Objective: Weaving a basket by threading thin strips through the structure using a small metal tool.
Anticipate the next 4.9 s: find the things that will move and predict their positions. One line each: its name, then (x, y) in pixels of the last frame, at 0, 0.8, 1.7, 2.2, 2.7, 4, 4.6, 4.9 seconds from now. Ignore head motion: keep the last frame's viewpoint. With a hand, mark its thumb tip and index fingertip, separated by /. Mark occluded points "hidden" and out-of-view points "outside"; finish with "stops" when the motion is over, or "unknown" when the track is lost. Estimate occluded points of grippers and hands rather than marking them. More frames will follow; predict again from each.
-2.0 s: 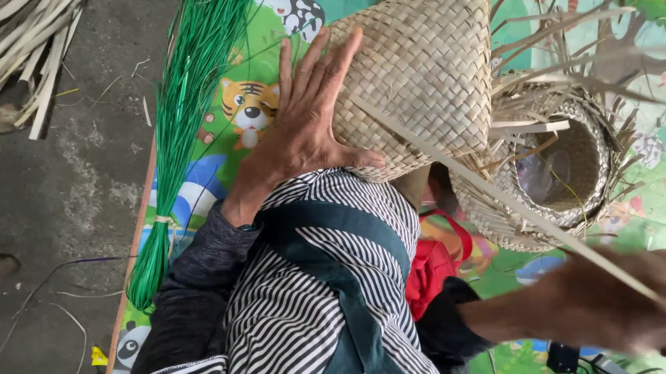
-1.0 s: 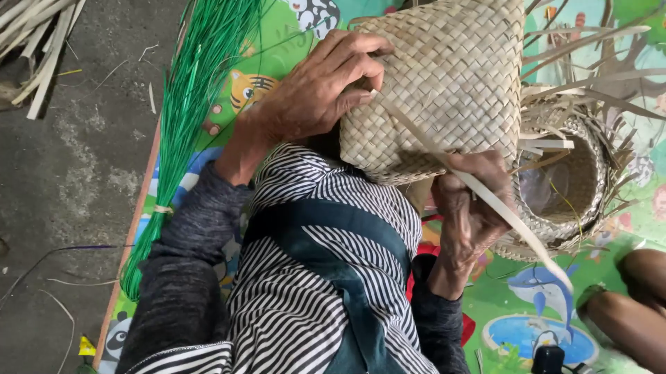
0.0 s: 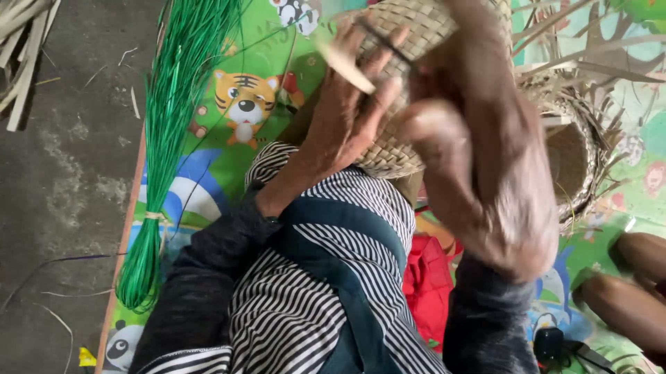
woven straw basket with squared base: (414, 73) (444, 85) (444, 91) (444, 89) (446, 90) (458, 89) (462, 93) (461, 94)
long pale weaving strip: (349, 71) (239, 57) (268, 77) (272, 81) (297, 89) (389, 91) (365, 89) (368, 88)
small metal threading tool with red handle: (390, 47) (440, 138) (439, 137) (432, 131) (435, 129) (445, 128) stops
left hand: (400, 91)/(402, 35) (395, 87)/(415, 44) (399, 90)/(421, 49) (398, 92)/(421, 51) (411, 98)/(419, 51) (269, 142)/(296, 112) (405, 91)/(382, 99) (409, 96)/(385, 102)
right hand: (414, 129)/(446, 3) (476, 166)/(446, 136) (437, 172)/(451, 131) (462, 155)/(439, 128) (449, 168)/(450, 136) (451, 149)/(467, 136) (448, 136)/(474, 143) (447, 128)/(471, 152)

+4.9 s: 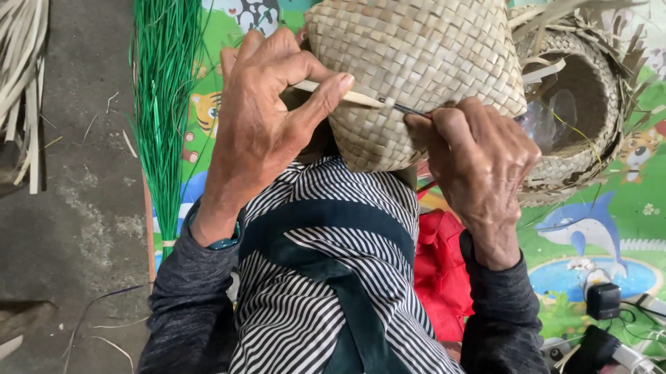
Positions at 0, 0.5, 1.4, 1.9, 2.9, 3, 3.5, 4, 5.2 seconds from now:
woven straw basket with squared base: (414, 71) (418, 71) (421, 75) (430, 76) (415, 60) (410, 60) (415, 67) (418, 69) (424, 69)
long pale weaving strip: (307, 85) (310, 76) (326, 72) (272, 53) (382, 99) (434, 120) (276, 28) (265, 48) (284, 37)
small metal threading tool with red handle: (414, 112) (419, 110) (477, 95) (479, 101) hidden hidden (437, 133) (423, 119) (428, 116)
left hand: (351, 86)/(331, 96) (352, 74)/(332, 87) (377, 76)/(354, 80) (416, 84)/(403, 81) (422, 136)/(375, 81) (414, 136)/(368, 83) (381, 84)/(381, 66) (379, 82)/(386, 85) (406, 90)/(401, 78)
right hand: (413, 107)/(443, 129) (410, 106)/(452, 132) (434, 97)/(479, 111) (454, 98)/(478, 103) (464, 141)/(477, 128) (556, 175)/(560, 159) (475, 159)/(451, 129) (460, 141)/(432, 114) (444, 133)/(444, 123)

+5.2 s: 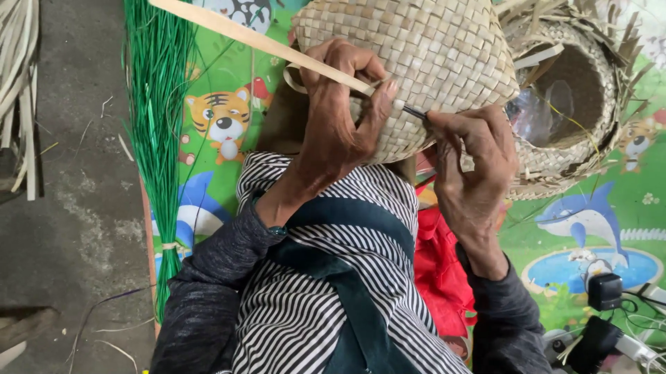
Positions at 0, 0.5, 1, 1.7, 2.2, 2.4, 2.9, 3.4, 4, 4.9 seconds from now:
long pale weaving strip: (265, 44) (285, 41) (353, 100) (332, 116) (342, 109) (343, 109) (346, 100) (286, 72) (359, 102) (440, 125)
small metal threading tool with red handle: (417, 113) (415, 111) (402, 117) (411, 118) (416, 117) (417, 119) (421, 120) (439, 119) hidden hidden
left hand: (391, 88)/(384, 78) (388, 84)/(385, 75) (308, 150)/(362, 101) (371, 102)/(350, 114) (385, 95)/(358, 109) (383, 92)/(361, 106) (389, 86)/(361, 98) (420, 98)/(393, 92) (401, 140)/(375, 99) (392, 134)/(367, 99)
right hand: (434, 130)/(433, 120) (428, 133)/(431, 115) (408, 123)/(421, 115) (409, 119)/(441, 135) (412, 117)/(449, 137) (411, 119)/(450, 141) (411, 123)/(458, 143) (409, 122)/(455, 131) (393, 121)/(405, 105) (523, 141)/(532, 156)

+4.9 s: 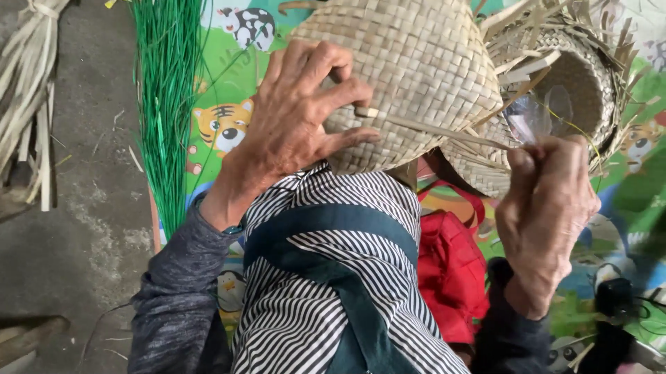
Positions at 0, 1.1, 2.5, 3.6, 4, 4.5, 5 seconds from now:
woven straw basket with squared base: (393, 73) (377, 59) (357, 68) (361, 68) (360, 67) (370, 71) (361, 55)
long pale weaving strip: (432, 129) (397, 124) (475, 133) (488, 110) (495, 107) (505, 115) (397, 143)
small metal threading tool with red handle: hidden hidden hidden (486, 126) (479, 124) (488, 118) (445, 124)
left hand: (383, 139)/(358, 105) (401, 145)/(411, 43) (304, 119)/(301, 102) (321, 105)/(319, 52) (331, 94)/(334, 86) (242, 21)/(243, 9) (366, 105)/(337, 31)
right hand: (516, 143)/(526, 157) (437, 127)/(420, 120) (404, 121)/(392, 120) (460, 110)/(431, 128) (453, 111)/(421, 128) (454, 104)/(429, 115) (348, 125)/(354, 95)

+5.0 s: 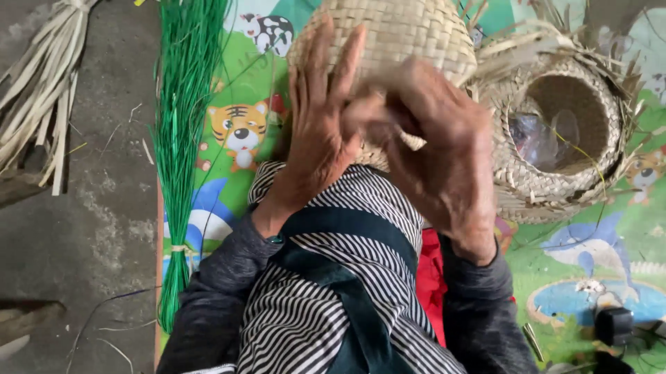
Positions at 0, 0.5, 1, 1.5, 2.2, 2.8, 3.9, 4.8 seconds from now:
long pale weaving strip: (411, 141) (201, 47) (201, 45) (193, 50) (177, 50) (174, 56) (173, 83) (247, 80)
small metal threading tool with red handle: (458, 131) (422, 135) (398, 119) (399, 113) (405, 113) (407, 107) (385, 112) (396, 114)
left hand: (381, 109)/(359, 36) (343, 78)/(347, 26) (348, 80)/(348, 32) (353, 82)/(352, 32) (360, 83)/(359, 31) (368, 88)/(363, 32) (3, 70)/(32, 82) (361, 95)/(339, 102)
right hand: (365, 121)/(373, 92) (455, 151)/(439, 131) (422, 128)/(409, 113) (423, 124)/(408, 106) (432, 119)/(416, 100) (431, 122)/(421, 117) (405, 134)/(403, 112) (398, 122)/(425, 114)

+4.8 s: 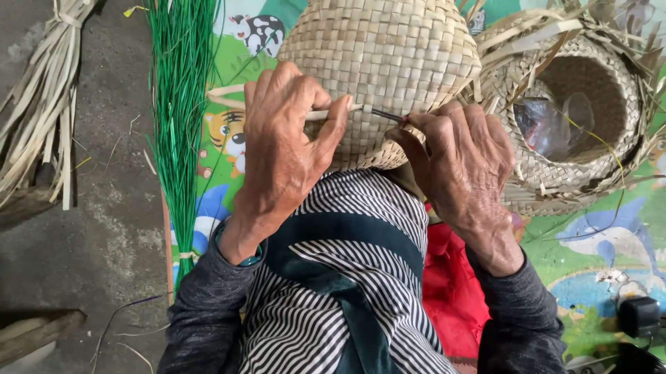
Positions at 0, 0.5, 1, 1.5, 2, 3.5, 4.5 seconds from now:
long pale weaving strip: (229, 96) (234, 91) (234, 94) (232, 101) (230, 94) (237, 83) (411, 119)
left hand: (348, 101)/(325, 110) (347, 101)/(323, 115) (346, 101)/(326, 113) (353, 102)/(333, 110) (357, 101)/(337, 112) (395, 154)/(357, 91) (389, 153)/(351, 97)
right hand: (392, 123)/(419, 113) (390, 122)/(424, 116) (389, 119)/(429, 117) (387, 124)/(431, 121) (383, 127)/(424, 123) (379, 121)/(390, 100) (520, 138)/(517, 139)

